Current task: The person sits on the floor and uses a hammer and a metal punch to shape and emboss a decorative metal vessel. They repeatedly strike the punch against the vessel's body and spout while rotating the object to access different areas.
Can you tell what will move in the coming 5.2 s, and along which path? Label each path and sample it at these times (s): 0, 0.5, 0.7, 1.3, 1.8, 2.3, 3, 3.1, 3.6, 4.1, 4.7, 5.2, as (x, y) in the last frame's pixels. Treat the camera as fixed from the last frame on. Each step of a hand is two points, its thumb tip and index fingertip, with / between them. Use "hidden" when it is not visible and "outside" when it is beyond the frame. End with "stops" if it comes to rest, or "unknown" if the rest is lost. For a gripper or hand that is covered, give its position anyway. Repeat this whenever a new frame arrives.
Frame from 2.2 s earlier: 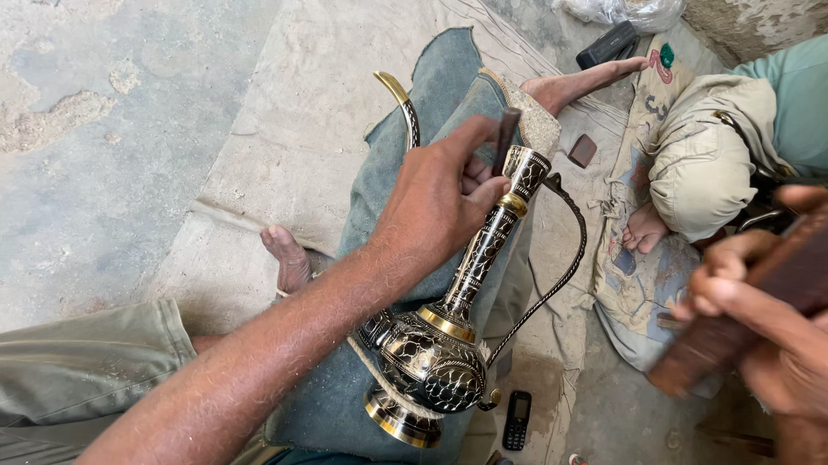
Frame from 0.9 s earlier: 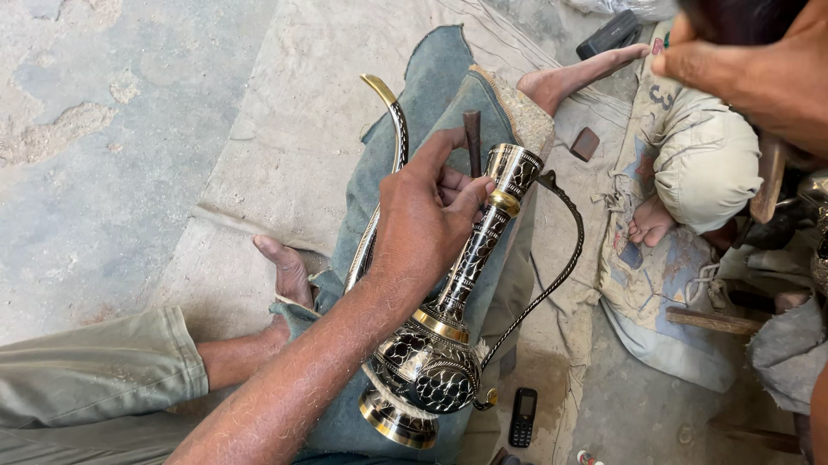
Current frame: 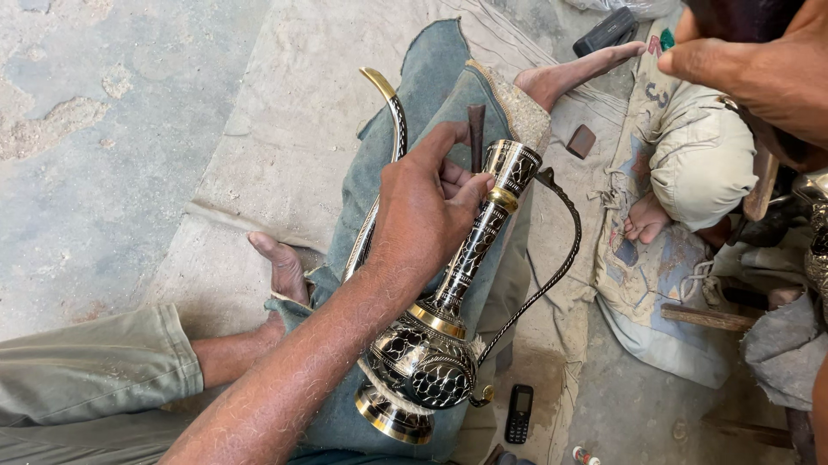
metal punch: (476, 136) (477, 137) (474, 137) (487, 136) (487, 138) (485, 134) (486, 135) (481, 141) (488, 137) (491, 135) (495, 138) (489, 145)
wooden mallet stick: (744, 23) (604, 54) (737, 26) (738, 40) (696, 45) (750, 47) (677, 80) (655, 48) (747, 50) (696, 60) (797, 78) (669, 116)
left hand: (489, 181)/(474, 136) (489, 182)/(473, 135) (487, 181)/(472, 133) (497, 182)/(483, 133) (494, 184)/(482, 145) (491, 182)/(479, 132) (491, 185)/(478, 147) (493, 187)/(479, 148) (493, 183)/(481, 132) (493, 185)/(483, 143) (495, 187)/(486, 139) (493, 178)/(491, 122)
right hand: (672, 86)/(674, 59) (668, 86)/(673, 68) (672, 86)/(675, 85) (683, 123)/(665, 62) (691, 138)/(666, 83) (693, 138)/(667, 84) (703, 139)/(669, 88) (724, 144)/(683, 92) (717, 134)/(699, 68) (727, 139)/(696, 81) (732, 161)/(714, 97) (684, 205)/(709, 143)

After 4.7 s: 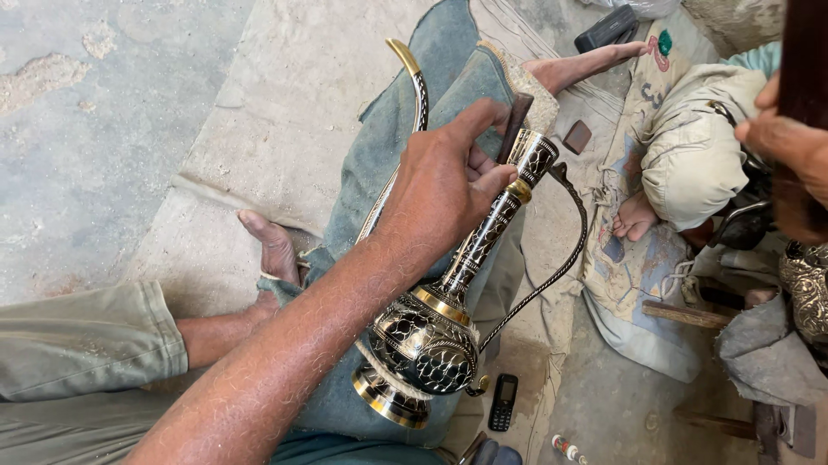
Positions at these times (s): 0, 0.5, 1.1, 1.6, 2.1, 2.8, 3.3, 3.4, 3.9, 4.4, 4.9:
metal punch: (514, 127) (512, 132) (527, 150) (555, 162) (554, 163) (563, 171) (543, 160) (544, 160) (503, 139) (436, 232) (577, 189)
wooden mallet stick: (806, 84) (679, 115) (603, 270) (714, 160) (674, 119) (583, 143) (699, 279) (691, 272) (677, 195) (509, 331) (654, 286)
left hand: (510, 176)/(504, 127) (513, 166)/(516, 109) (518, 199)/(527, 143) (537, 205)/(553, 152) (540, 204)/(556, 153) (551, 204)/(568, 149) (531, 206)/(544, 149) (531, 208)/(546, 149) (514, 201)/(513, 154) (447, 270)/(439, 247) (561, 226)/(577, 179)
right hand: (736, 163)/(724, 99) (689, 204)/(717, 144) (582, 283)/(588, 265) (669, 233)/(673, 212) (670, 184)/(683, 151) (644, 234)/(645, 200) (658, 215)/(677, 188) (655, 215)/(670, 187) (633, 274)/(651, 249) (480, 355)/(484, 334) (581, 331)/(605, 314)

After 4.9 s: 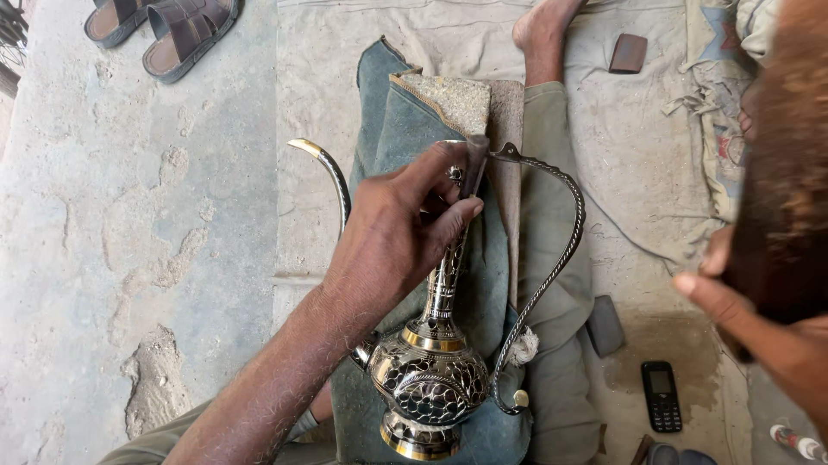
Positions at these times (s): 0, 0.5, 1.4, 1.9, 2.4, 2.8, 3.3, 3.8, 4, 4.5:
metal punch: (474, 165) (480, 169) (448, 373) (512, 403) (487, 400) (484, 402) (499, 400) stops
wooden mallet stick: (785, 181) (659, 167) (665, 356) (735, 383) (691, 370) (700, 377) (684, 364) (736, 370) (718, 384) (808, 406)
left hand: (479, 208)/(468, 156) (485, 194)/(488, 144) (443, 409)/(450, 360) (476, 430)/(512, 379) (470, 428)/(492, 365) (471, 430)/(497, 375) (474, 428)/(506, 369) (473, 427)/(505, 372) (473, 429)/(504, 374) (475, 438)/(510, 380)
right hand: (686, 283)/(724, 247) (702, 217)/(725, 172) (596, 429)/(602, 394) outside/(674, 443) (733, 453)/(735, 417) (728, 443)/(748, 412) (716, 440)/(742, 420) (717, 448)/(746, 440) (709, 452)/(731, 434) (710, 447)/(742, 454)

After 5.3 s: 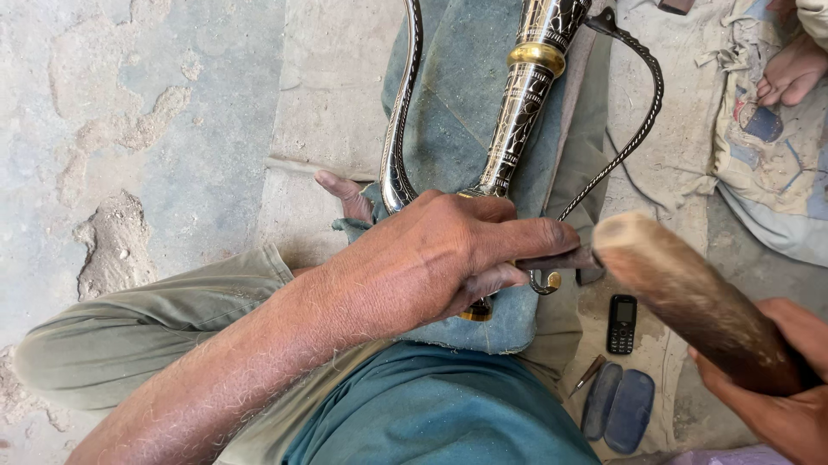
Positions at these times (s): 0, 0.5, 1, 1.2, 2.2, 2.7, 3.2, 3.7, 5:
metal punch: (563, 260) (557, 257) (556, 260) (551, 262) (549, 254) stops
wooden mallet stick: (699, 304) (783, 288) (803, 310) (686, 292) (672, 281) (774, 271) (692, 287) (724, 288) (781, 279)
left hand: (532, 288)/(580, 233) (533, 289)/(576, 234) (524, 290)/(578, 240) (521, 291)/(570, 242) (522, 286)/(562, 231) (515, 284)/(556, 228) stops
right hand: (693, 353)/(725, 355) (699, 350)/(719, 343) (752, 320)/(719, 309) (683, 346)/(702, 319) (671, 337)/(697, 318) (678, 350)/(707, 313) (700, 348)/(711, 319) (691, 348)/(710, 340) (711, 339)/(699, 340)

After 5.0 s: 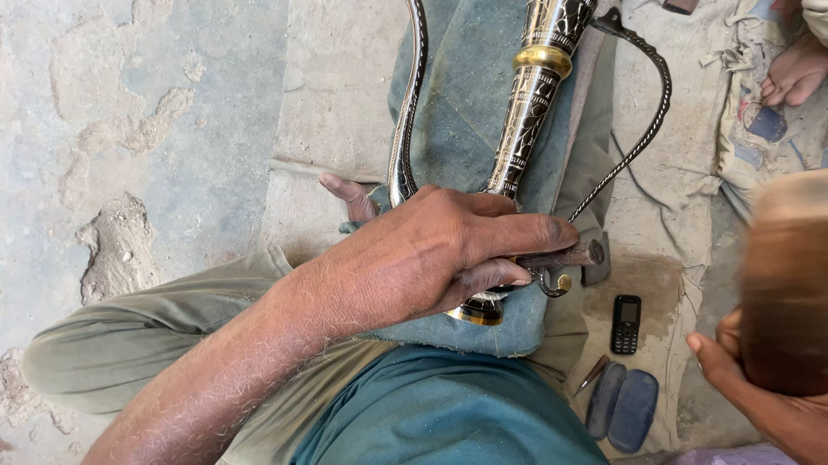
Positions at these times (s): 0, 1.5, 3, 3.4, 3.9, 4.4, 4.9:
metal punch: (563, 257) (554, 258) (521, 211) (528, 213) (534, 226) (543, 201) (563, 201)
wooden mallet stick: (787, 284) (693, 290) (706, 103) (673, 109) (697, 135) (700, 329) (733, 136)
left hand: (531, 288)/(573, 235) (529, 285)/(575, 235) (513, 257)/(514, 194) (521, 258)/(526, 197) (521, 260)/(532, 209) (541, 248)/(547, 178) (546, 251)/(562, 181)
right hand: (716, 343)/(702, 343) (693, 355)/(706, 345) (700, 271)/(721, 255) (698, 272)/(717, 253) (693, 272)/(713, 249) (557, 311)/(619, 282) (697, 247)/(712, 228)

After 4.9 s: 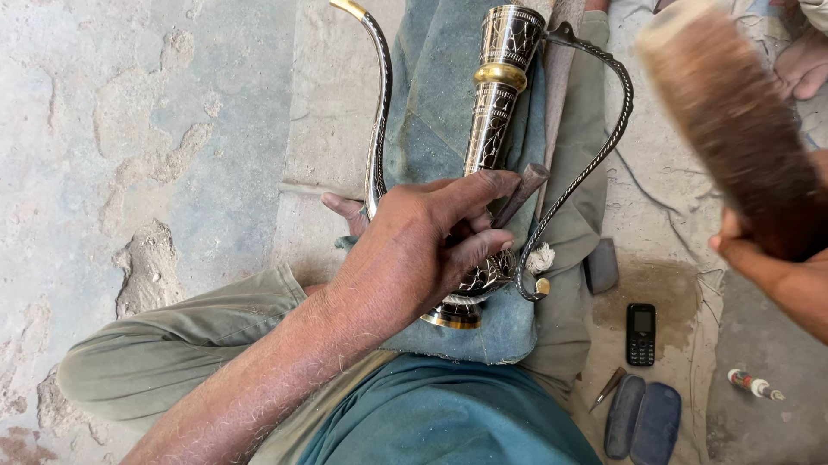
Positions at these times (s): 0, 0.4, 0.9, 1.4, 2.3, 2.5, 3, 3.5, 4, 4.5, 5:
metal punch: (521, 195) (527, 200) (525, 204) (524, 201) (546, 222) (550, 227) (554, 231) (549, 221) stops
wooden mallet stick: (731, 136) (686, 168) (674, 194) (664, 193) (751, 208) (757, 216) (744, 260) (762, 206) (758, 213) (799, 264) (808, 200)
left hand: (511, 241)/(519, 177) (514, 247)/(517, 189) (512, 246)/(519, 186) (509, 245)/(517, 185) (523, 258)/(551, 196) (526, 266)/(553, 201) (526, 272)/(557, 209) (523, 262)/(550, 200) (520, 264)/(549, 201) (522, 257)/(552, 196) (521, 257)/(546, 193)
right hand: (707, 248)/(721, 229) (722, 222)/(715, 212) (736, 239)/(731, 223) (745, 232)/(712, 231) (740, 302)/(739, 297) (734, 315)/(742, 305) (723, 332)/(728, 313) (716, 315)/(722, 291) (701, 286)/(711, 288) (718, 295)/(731, 299) (732, 303)/(738, 316)

